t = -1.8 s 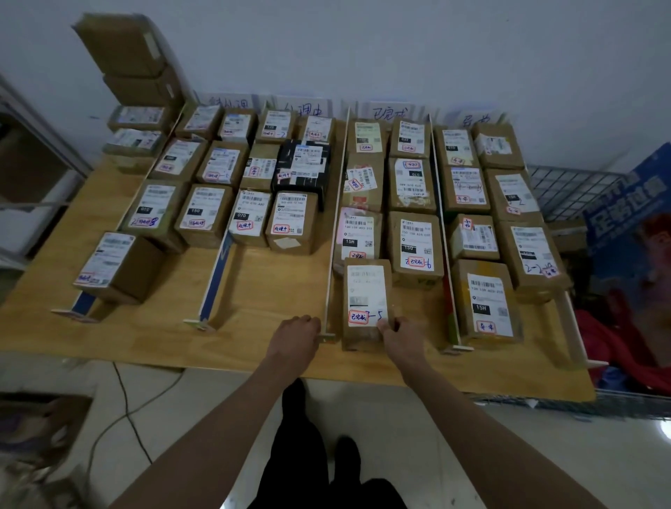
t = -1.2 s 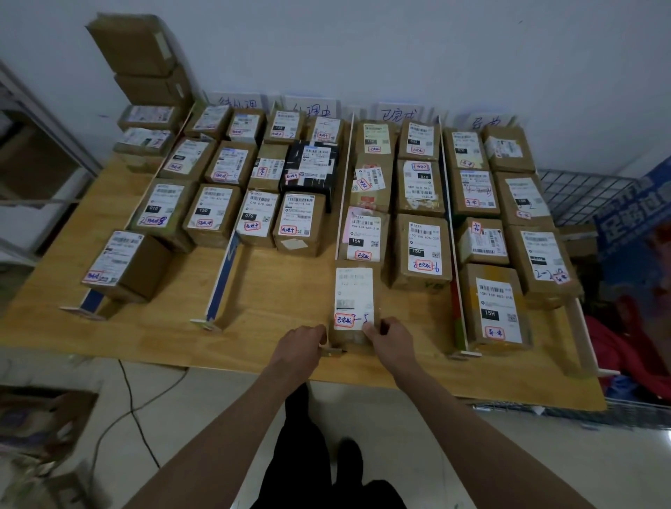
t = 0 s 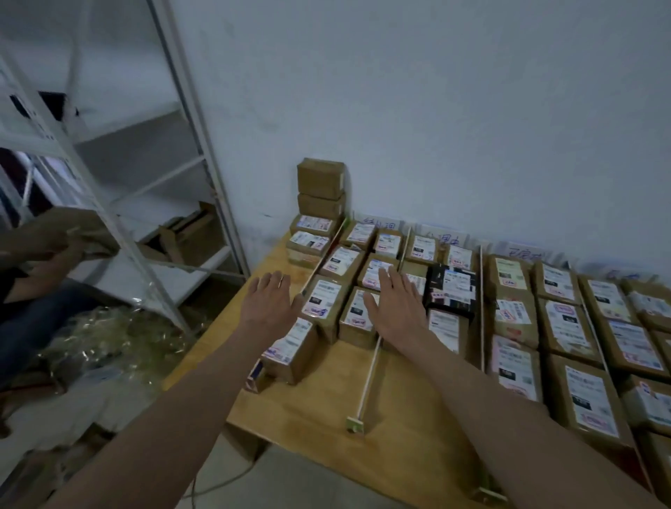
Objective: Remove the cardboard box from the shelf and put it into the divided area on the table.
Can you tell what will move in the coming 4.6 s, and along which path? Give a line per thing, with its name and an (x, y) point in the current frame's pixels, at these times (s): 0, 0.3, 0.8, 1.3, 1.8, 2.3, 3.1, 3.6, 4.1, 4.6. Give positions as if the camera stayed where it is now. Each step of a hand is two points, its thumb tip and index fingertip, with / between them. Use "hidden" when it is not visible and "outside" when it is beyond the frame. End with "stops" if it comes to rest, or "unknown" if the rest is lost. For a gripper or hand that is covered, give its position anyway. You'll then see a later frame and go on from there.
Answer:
taped cardboard box marked 070 and 7: (308, 247) (308, 247) (308, 247) (309, 242) (296, 255) (297, 252) (312, 257) (342, 333) (335, 373) (341, 370)
left hand: (300, 291)/(287, 272) (253, 264)/(244, 249) (259, 239)/(253, 230) (295, 245)/(293, 237) (283, 244)/(284, 240) (275, 238)/(276, 231) (257, 265)/(258, 254) (272, 315)/(275, 305) (274, 322)/(277, 311) (273, 302)/(273, 291)
right hand: (367, 289)/(384, 265) (320, 266)/(341, 247) (314, 242)/(326, 232) (320, 243)/(325, 232) (294, 252)/(298, 253) (295, 250)/(299, 256) (307, 257)/(310, 271) (336, 336)/(343, 345) (332, 380)/(338, 382) (348, 339)/(359, 334)

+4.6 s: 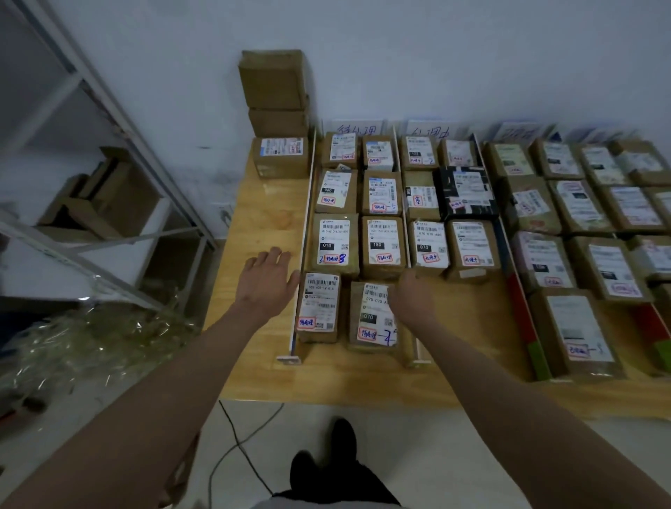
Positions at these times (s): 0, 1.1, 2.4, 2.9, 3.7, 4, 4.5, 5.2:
cardboard box marked 4-1-3: (274, 80) (274, 80) (271, 108) (267, 143) (302, 156) (355, 159) (509, 252) outside
left hand: (296, 270)/(286, 254) (221, 131)/(213, 121) (230, 76)/(239, 100) (234, 112)/(238, 124) (258, 135)/(260, 141) (299, 153)/(295, 157) (442, 246)/(425, 229) (658, 315)/(629, 298)
right hand: (396, 286)/(402, 276) (307, 122)/(314, 109) (293, 88)/(299, 99) (284, 124)/(303, 141) (304, 145)/(315, 173) (364, 150)/(367, 180) (539, 259)/(531, 279) outside

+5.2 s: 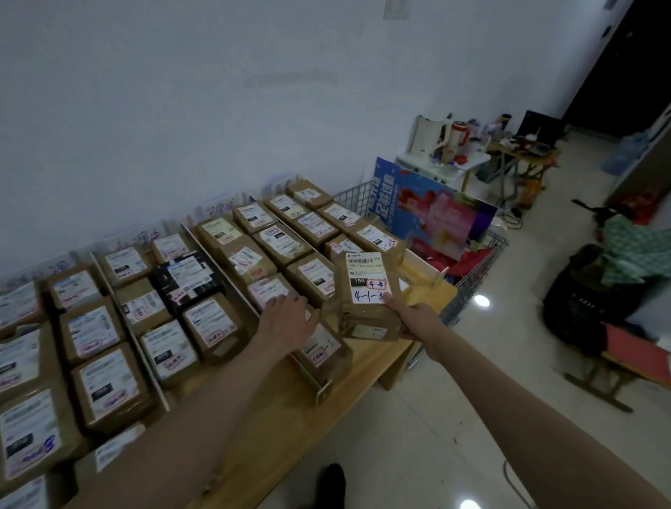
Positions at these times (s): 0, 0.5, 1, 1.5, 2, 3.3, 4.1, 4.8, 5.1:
cardboard box marked 4-1-3: (369, 293) (402, 255) (415, 229) (438, 249) (420, 254) (407, 257) stops
left hand: (319, 307)/(308, 303) (354, 271)/(342, 265) (375, 259)/(359, 256) (408, 273)/(390, 274) (406, 275)/(389, 276) (401, 276)/(386, 275) (396, 283)/(384, 274) (355, 257)/(334, 258) (324, 300)/(300, 303)
right hand: (382, 292)/(387, 311) (416, 254)/(416, 272) (433, 225)/(429, 239) (453, 241)/(455, 255) (434, 246)/(438, 260) (422, 251)/(424, 258) (420, 263)/(422, 256) (381, 222)/(368, 215) (357, 248)/(341, 233)

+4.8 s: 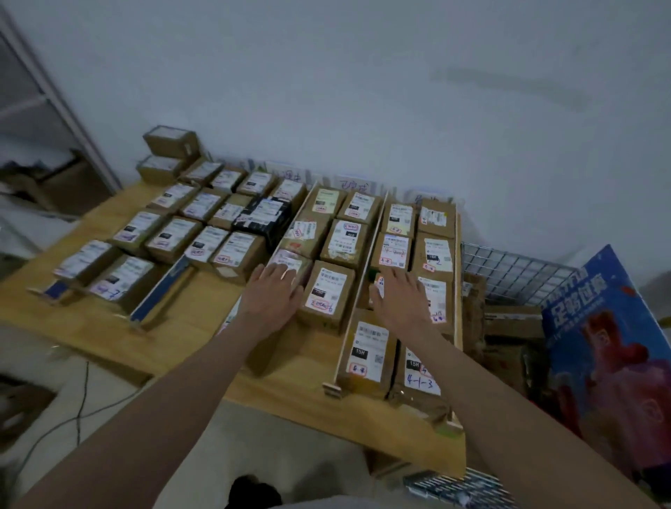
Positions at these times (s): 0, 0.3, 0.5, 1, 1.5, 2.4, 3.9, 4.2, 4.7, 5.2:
cardboard box with blue-topped label marked 15: (160, 169) (160, 169) (160, 169) (160, 169) (160, 169) (160, 169) (129, 182) (99, 175) (72, 173) (101, 194)
left hand: (299, 285)/(293, 271) (210, 282)/(207, 270) (142, 288)/(140, 271) (32, 270)/(35, 262) (27, 221)/(29, 212) (114, 161)/(118, 158) (116, 186)/(121, 189) (87, 180)/(94, 182) (59, 180)/(69, 186) (87, 200)/(101, 207)
right hand: (374, 283)/(381, 267) (297, 275)/(309, 252) (237, 278)/(251, 253) (132, 258)/(148, 235) (113, 211)/(128, 199) (141, 167)/(154, 162) (126, 188)/(133, 185) (107, 181)/(120, 177) (115, 193)/(136, 184) (136, 220)/(161, 209)

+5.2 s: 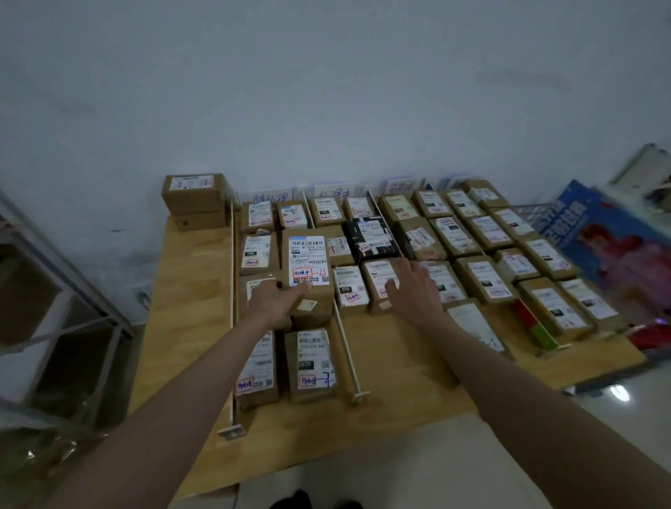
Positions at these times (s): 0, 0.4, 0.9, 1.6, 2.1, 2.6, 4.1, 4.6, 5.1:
cardboard box with blue-topped label marked 15: (308, 270) (359, 295) (383, 329) (374, 343) (368, 341) stops
cardboard box with white label and red-framed note: (195, 191) (195, 191) (195, 191) (195, 191) (195, 191) (195, 191) (195, 190) (193, 201) (188, 280)
left hand: (309, 281)/(299, 285) (368, 307)/(356, 310) (400, 339)/(381, 348) (391, 360)/(361, 343) (380, 368)/(359, 335) (348, 311)/(328, 295) (167, 194)/(153, 188) (160, 186)/(154, 187) (169, 256)/(165, 246)
right hand: (389, 279)/(397, 259) (432, 286)/(435, 268) (445, 293)/(443, 278) (437, 313)/(431, 300) (400, 354)/(386, 338) (399, 284)/(392, 269) (212, 195)/(219, 186) (206, 188)/(213, 185) (187, 283)/(192, 284)

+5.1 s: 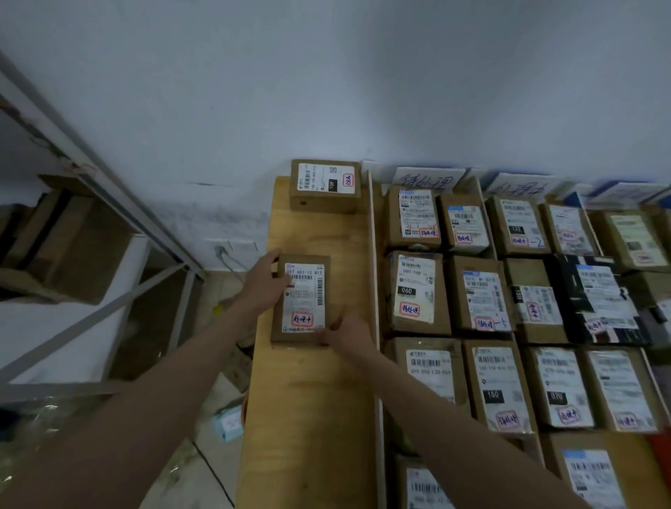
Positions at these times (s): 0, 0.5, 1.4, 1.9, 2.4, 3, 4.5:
cardboard box with white label and red-framed note: (303, 299) (288, 322) (617, 489) outside outside outside outside
left hand: (288, 273)/(280, 249) (269, 317)/(271, 311) outside/(459, 465) outside outside/(635, 505) outside/(596, 489) outside/(601, 476)
right hand: (316, 331)/(323, 333) (299, 353)/(307, 348) outside outside outside outside outside

